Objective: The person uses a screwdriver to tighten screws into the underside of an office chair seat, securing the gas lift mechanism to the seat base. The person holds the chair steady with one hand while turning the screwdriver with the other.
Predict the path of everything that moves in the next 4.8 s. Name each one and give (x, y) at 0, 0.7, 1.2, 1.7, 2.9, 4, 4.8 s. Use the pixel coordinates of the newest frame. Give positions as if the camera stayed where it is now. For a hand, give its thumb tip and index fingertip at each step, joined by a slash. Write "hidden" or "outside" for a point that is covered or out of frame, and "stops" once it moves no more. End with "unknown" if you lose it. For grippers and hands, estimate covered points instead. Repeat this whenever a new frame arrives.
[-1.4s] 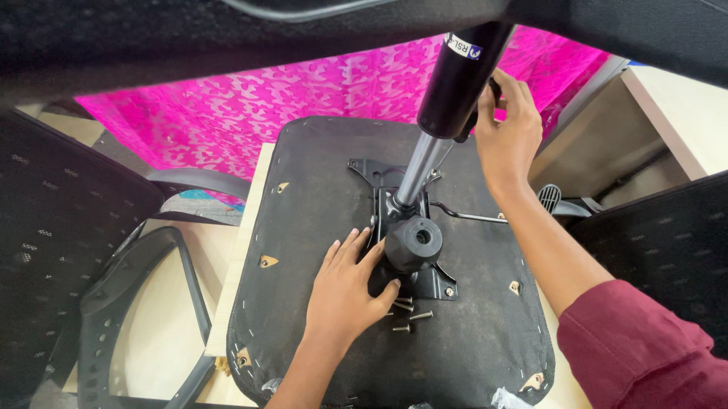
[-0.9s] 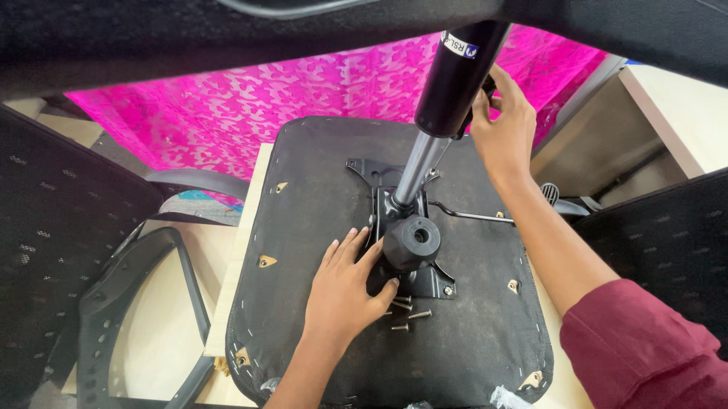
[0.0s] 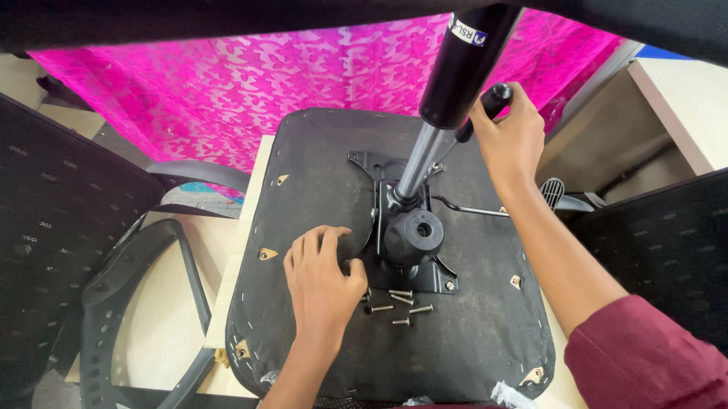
black-handled screwdriver: (470, 125) (402, 216) (386, 213) (387, 208) (387, 202) stops
silver screw: (367, 295) (367, 295) (369, 301) (363, 304) (346, 154) (358, 150) (359, 154)
left hand: (349, 261)/(343, 235) (377, 320)/(358, 295) (371, 315)/(366, 300) (367, 314)/(357, 299) (349, 153)/(346, 148) (357, 156)/(358, 147) (360, 151)/(358, 148)
right hand: (471, 96)/(497, 108) (378, 222)/(382, 202) (365, 222)/(370, 205) (362, 216)/(371, 202) (362, 212)/(370, 194) stops

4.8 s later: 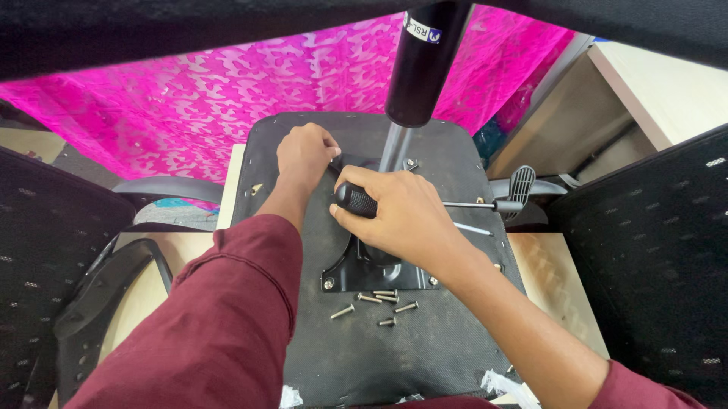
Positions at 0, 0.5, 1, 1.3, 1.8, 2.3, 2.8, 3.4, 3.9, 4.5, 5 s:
black-handled screwdriver: (362, 202) (362, 202) (361, 201) (363, 201) (360, 202) (368, 169) (356, 212) (279, 108) (301, 100) (321, 83) (337, 101)
left hand: (335, 153)/(333, 150) (338, 154)/(326, 147) (340, 153)/(329, 141) (330, 154)/(339, 146) (330, 160)/(345, 148) (318, 109)/(319, 117) (347, 149)/(354, 170) (262, 57)/(237, 51) (299, 68)/(272, 51) (336, 74)/(312, 34) (355, 103)/(354, 69)
right hand: (336, 214)/(346, 196) (337, 213)/(345, 194) (336, 211)/(346, 197) (337, 211)/(349, 197) (334, 212)/(344, 195) (363, 187)/(351, 144) (329, 191)/(348, 129) (330, 210)/(352, 222) (336, 207)/(355, 215) (337, 206)/(359, 220) (338, 205)/(360, 222)

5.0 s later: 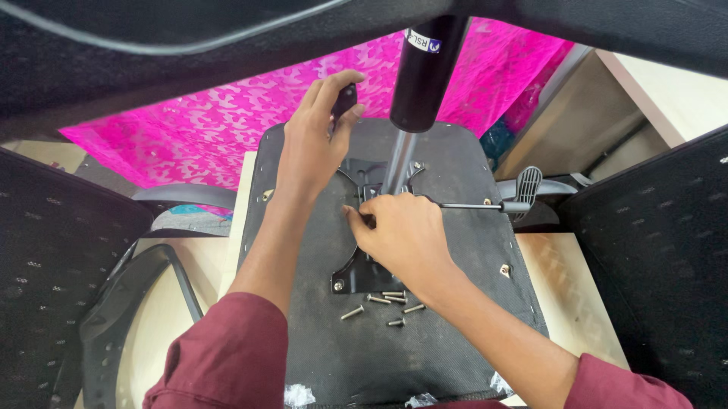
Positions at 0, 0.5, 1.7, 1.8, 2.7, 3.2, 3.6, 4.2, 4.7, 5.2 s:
black-handled screwdriver: (342, 107) (334, 89) (332, 105) (332, 104) (336, 110) (332, 107) (333, 107) (336, 109) stops
left hand: (360, 108)/(358, 76) (342, 58)/(335, 43) (337, 48)/(327, 40) (340, 54)/(327, 48) (335, 46)/(328, 41) (326, 47)/(323, 42) (330, 50)/(322, 43) (330, 51)/(327, 41) (341, 52)/(327, 52) (352, 60)/(338, 53)

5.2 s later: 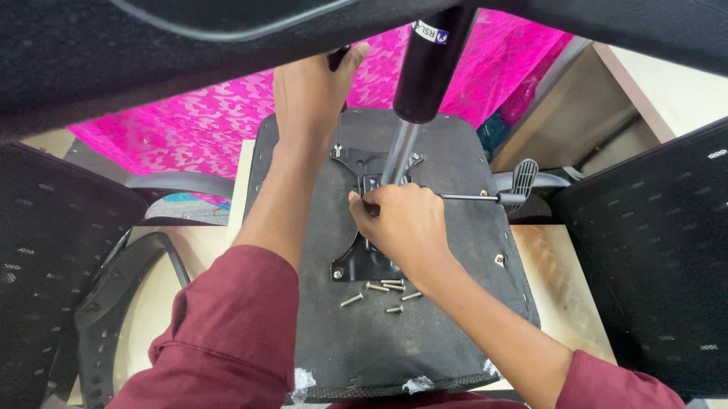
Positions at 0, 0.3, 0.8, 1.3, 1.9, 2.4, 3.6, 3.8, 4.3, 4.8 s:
black-handled screwdriver: (342, 102) (337, 129) (341, 106) (335, 99) (338, 102) (337, 104) (335, 104) (337, 103) (337, 102) (341, 107)
left hand: (356, 52)/(342, 44) (349, 48)/(342, 41) (339, 45)/(335, 50) (329, 43)/(319, 42) (342, 51)/(332, 40) (339, 53)/(329, 35) (336, 45)/(333, 32) (341, 52)/(332, 33) (339, 39)/(332, 25) (345, 47)/(341, 26)
right hand: (353, 196)/(370, 213) (351, 197)/(368, 212) (354, 197)/(368, 211) (357, 198)/(369, 209) (355, 199)/(372, 214) (357, 196)/(373, 211) (382, 198)/(376, 209) (395, 202)/(378, 209) (404, 208)/(382, 212) (403, 208)/(381, 211)

